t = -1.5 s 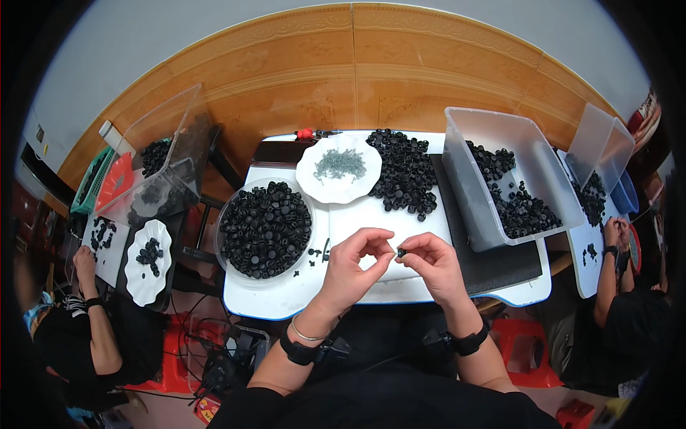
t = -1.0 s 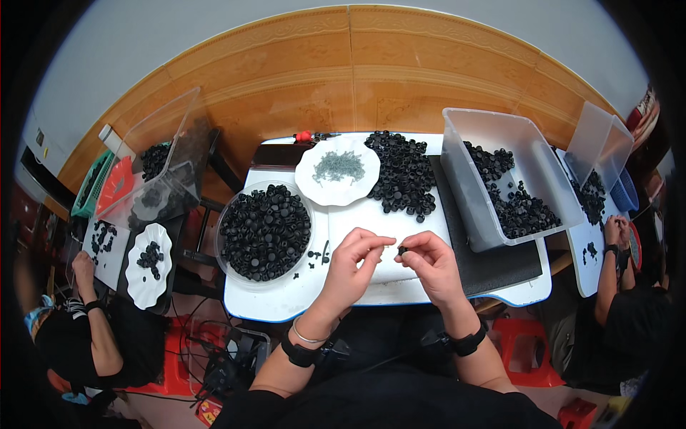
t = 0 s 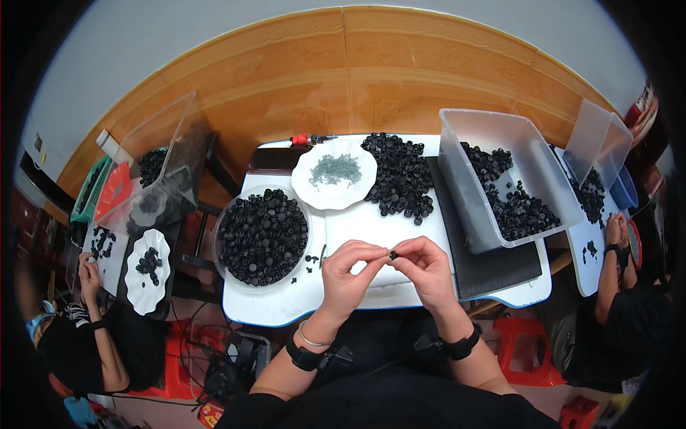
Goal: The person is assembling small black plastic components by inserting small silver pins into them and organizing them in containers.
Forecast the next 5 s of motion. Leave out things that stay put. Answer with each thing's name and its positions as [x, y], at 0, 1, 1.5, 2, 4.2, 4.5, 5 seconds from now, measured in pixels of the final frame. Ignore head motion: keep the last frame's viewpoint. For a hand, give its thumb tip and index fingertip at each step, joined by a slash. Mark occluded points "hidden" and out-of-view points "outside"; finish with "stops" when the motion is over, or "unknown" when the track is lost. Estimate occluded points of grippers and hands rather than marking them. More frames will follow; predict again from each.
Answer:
small black plastic insert: [393, 255] [408, 246] [408, 246] [411, 244] [389, 244] [387, 255] [378, 260]
round black plastic cap: hidden hidden hidden [392, 220] [370, 247] [372, 255] [375, 260]
left hand: [384, 259]/[385, 250] [382, 219]/[382, 213] [390, 217]/[388, 207] [390, 227]/[389, 216] [363, 248]/[366, 237] [364, 259]/[368, 245] [367, 264]/[372, 249]
right hand: [395, 262]/[399, 250] [409, 251]/[411, 244] [410, 250]/[411, 243] [411, 249]/[412, 242] [390, 248]/[393, 237] [387, 261]/[388, 249] [384, 268]/[385, 257]

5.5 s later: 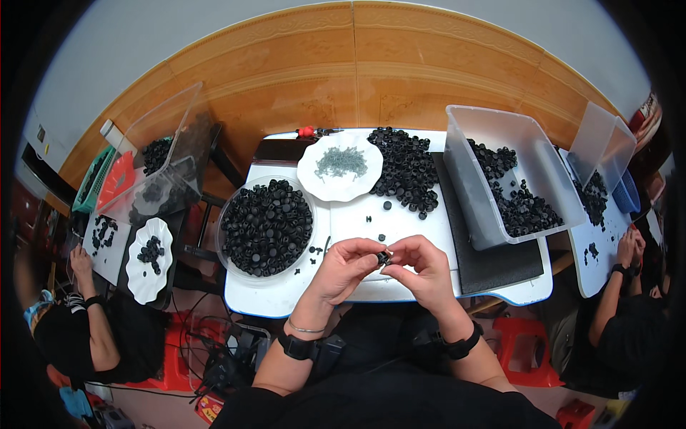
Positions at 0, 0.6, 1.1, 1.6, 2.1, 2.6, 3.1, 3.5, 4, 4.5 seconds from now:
small black plastic insert: [385, 257] [382, 257] [383, 262] [384, 268] [383, 270] [365, 275] hidden hidden hidden hidden
round black plastic cap: [382, 257] [380, 256] [380, 262] [382, 268] [381, 270] [364, 275] hidden hidden hidden hidden
left hand: [373, 260]/[381, 245] [373, 255]/[377, 229] [372, 261]/[378, 227] [375, 265]/[384, 227] [375, 268]/[386, 226] [356, 276]/[363, 237] [311, 231]/[305, 223] [348, 196]/[348, 186] [349, 177]/[351, 172] [351, 175]/[350, 172]
right hand: [385, 268]/[389, 253] [387, 269]/[387, 258] [383, 271]/[385, 253] [380, 281]/[381, 263] [378, 282]/[380, 266] [361, 284]/[361, 274] [392, 249]/[389, 236] [407, 243]/[404, 239] [407, 243]/[406, 240] [385, 230]/[385, 224]

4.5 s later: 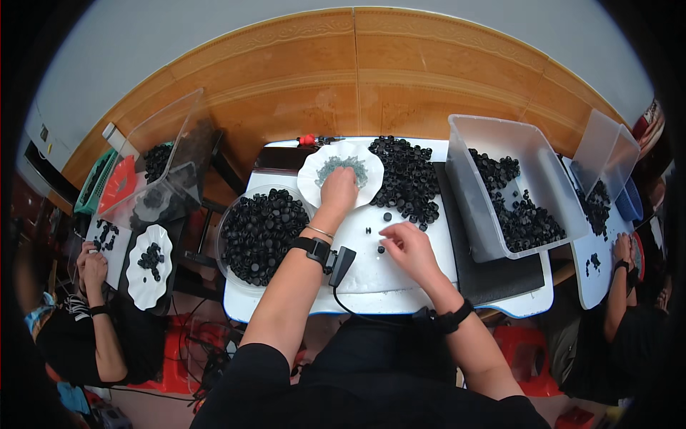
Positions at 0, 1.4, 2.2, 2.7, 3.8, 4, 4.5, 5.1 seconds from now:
small black plastic insert: [368, 231] [392, 252] [394, 262] [397, 265] [432, 244] [431, 242] [423, 243] [387, 274]
round black plastic cap: hidden hidden hidden hidden hidden hidden [374, 245] [376, 268]
small silver pin: hidden [384, 249] [389, 264] hidden hidden hidden hidden hidden
left hand: [352, 184]/[351, 181] [377, 249]/[381, 244] [385, 258]/[386, 256] [392, 257]/[387, 259] [421, 219]/[418, 215] [411, 219]/[412, 212] [372, 251]/[373, 237] [368, 271]/[373, 256]
right hand: [385, 241]/[386, 235] [392, 258]/[396, 247] [395, 266]/[398, 256] [397, 269]/[399, 262] [435, 248]/[436, 243] [435, 247]/[436, 242] [425, 250]/[427, 242] [387, 280]/[392, 269]

